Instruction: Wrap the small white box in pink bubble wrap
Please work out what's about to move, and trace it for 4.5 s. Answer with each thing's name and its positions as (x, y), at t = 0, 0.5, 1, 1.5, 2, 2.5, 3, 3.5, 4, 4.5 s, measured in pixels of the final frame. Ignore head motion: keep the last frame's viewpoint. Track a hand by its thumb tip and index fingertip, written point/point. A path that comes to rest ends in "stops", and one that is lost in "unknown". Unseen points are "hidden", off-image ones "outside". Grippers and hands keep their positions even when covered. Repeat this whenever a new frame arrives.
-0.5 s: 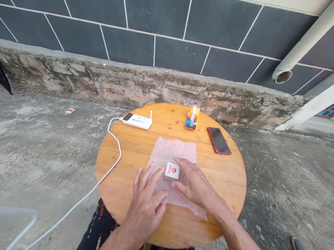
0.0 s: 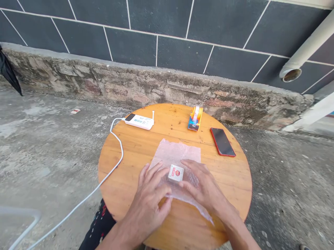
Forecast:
small white box with red logo: (176, 174) (178, 174) (178, 182) (177, 180) stops
pink bubble wrap sheet: (177, 175) (180, 168) (179, 167) (179, 168) (176, 168) (177, 167) (178, 168) (177, 168) (178, 166) (181, 165)
left hand: (166, 191)/(170, 197) (175, 172)/(176, 173) (172, 177)/(173, 177) (161, 168)/(157, 173) (153, 182)/(152, 182) (160, 178)/(156, 186) (162, 178)/(155, 184) (169, 185)/(163, 189) (166, 178)/(162, 186) (175, 177)/(171, 179)
right hand: (186, 183)/(183, 165) (205, 205)/(198, 197) (183, 189)/(176, 181) (180, 187)/(175, 181) (180, 187)/(175, 180) (180, 186)/(175, 180) stops

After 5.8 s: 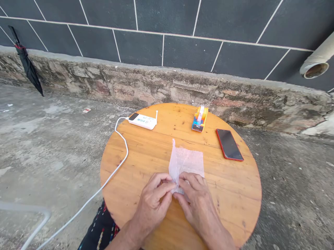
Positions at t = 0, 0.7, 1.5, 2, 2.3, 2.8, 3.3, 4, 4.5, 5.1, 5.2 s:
pink bubble wrap sheet: (183, 168) (185, 168) (187, 174) (185, 173) (184, 173) (184, 172) (181, 167) (179, 168) stops
left hand: (169, 189)/(180, 187) (173, 196)/(185, 194) (173, 192)/(180, 200) (172, 190)/(176, 202) (173, 191)/(176, 202) (173, 191)/(175, 202) (174, 190)/(177, 200) (172, 189)/(177, 199) (171, 190)/(179, 192) (172, 182)/(174, 186) (176, 184)/(176, 190)
right hand: (180, 191)/(174, 184) (185, 195)/(179, 174) (200, 197)/(198, 199) (195, 188)/(198, 199) (193, 189)/(199, 199) (188, 187)/(190, 192) (185, 193)/(180, 189) (184, 200)/(176, 190) (186, 203)/(184, 183) (183, 196)/(180, 175) (184, 196)/(182, 174)

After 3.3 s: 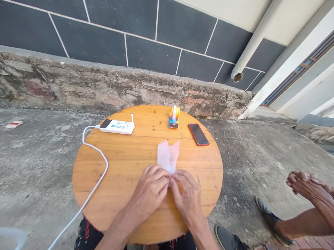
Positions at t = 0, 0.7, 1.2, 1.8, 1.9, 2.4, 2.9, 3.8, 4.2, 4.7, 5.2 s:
pink bubble wrap sheet: (168, 160) (166, 161) (168, 164) (167, 164) (167, 163) (169, 167) (168, 167) (169, 167) stops
left hand: (166, 181)/(170, 187) (164, 180)/(169, 187) (163, 182)/(170, 181) (163, 174)/(166, 177) (167, 175)/(167, 180) (164, 178)/(167, 180) stops
right hand: (175, 180)/(170, 178) (176, 185)/(168, 179) (177, 187)/(174, 171) (174, 183)/(169, 166) (174, 183)/(170, 165) (183, 167)/(175, 165) (177, 157)/(172, 161) (181, 157)/(172, 157) (182, 165)/(171, 164) (183, 192)/(179, 169) (174, 187)/(169, 172)

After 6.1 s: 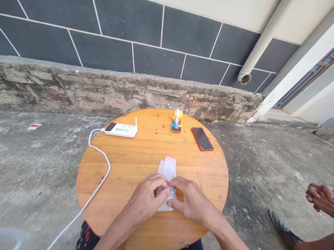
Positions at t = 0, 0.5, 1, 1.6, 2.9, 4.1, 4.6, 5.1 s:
left hand: (164, 190)/(166, 196) (163, 200)/(166, 209) (164, 201)/(166, 210) (163, 202)/(166, 208) (166, 183)/(165, 190) (159, 193)/(167, 187) (162, 190)/(166, 184) (159, 172)/(161, 168)
right hand: (173, 202)/(166, 191) (174, 214)/(165, 198) (170, 182)/(167, 188) (168, 180)/(163, 186) (169, 195)/(167, 189) (167, 176)/(168, 183) (170, 206)/(164, 187) (171, 207)/(166, 191)

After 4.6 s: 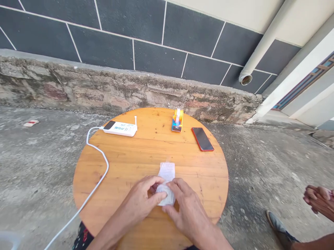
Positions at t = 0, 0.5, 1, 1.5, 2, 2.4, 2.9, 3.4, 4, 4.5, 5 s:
small white box with red logo: (165, 194) (168, 196) (164, 187) (163, 178) (165, 181) (165, 183) (162, 183) (163, 184) (164, 183) (163, 184) (162, 187)
pink bubble wrap sheet: (166, 185) (165, 187) (163, 186) (162, 179) (165, 180) (164, 183) (161, 183) (163, 183) (164, 183) (163, 184) (162, 188)
left hand: (162, 191)/(166, 184) (159, 172)/(161, 168) (157, 173)/(161, 169) (157, 179)/(161, 169) (163, 186)/(168, 174) (159, 192)/(165, 178) stops
right hand: (170, 207)/(164, 188) (171, 208)/(166, 192) (167, 197)/(165, 189) (165, 176)/(166, 180) (170, 179)/(168, 174) (173, 177)/(170, 173) (166, 167)/(167, 162) (163, 169)/(165, 166) (167, 165)/(167, 169) (167, 166)/(169, 173) (169, 174)/(168, 181)

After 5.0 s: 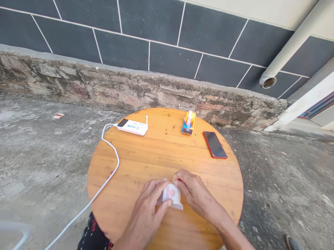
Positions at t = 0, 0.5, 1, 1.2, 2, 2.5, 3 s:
small white box with red logo: (171, 194) (173, 194) (172, 197) (176, 194) (176, 194) (176, 194) (179, 192)
pink bubble wrap sheet: (171, 195) (173, 196) (171, 199) (175, 195) (175, 195) (175, 195) (179, 193)
left hand: (167, 199)/(171, 184) (167, 198)/(171, 183) (166, 198)/(169, 181) (161, 208)/(158, 178) (166, 199)/(166, 169) (162, 197)/(163, 174) (165, 192)/(172, 186)
right hand: (177, 180)/(176, 187) (179, 189)/(174, 192) (189, 209)/(190, 184) (179, 218)/(187, 177) (177, 203)/(183, 172) (183, 201)/(189, 175) (185, 194)/(181, 195)

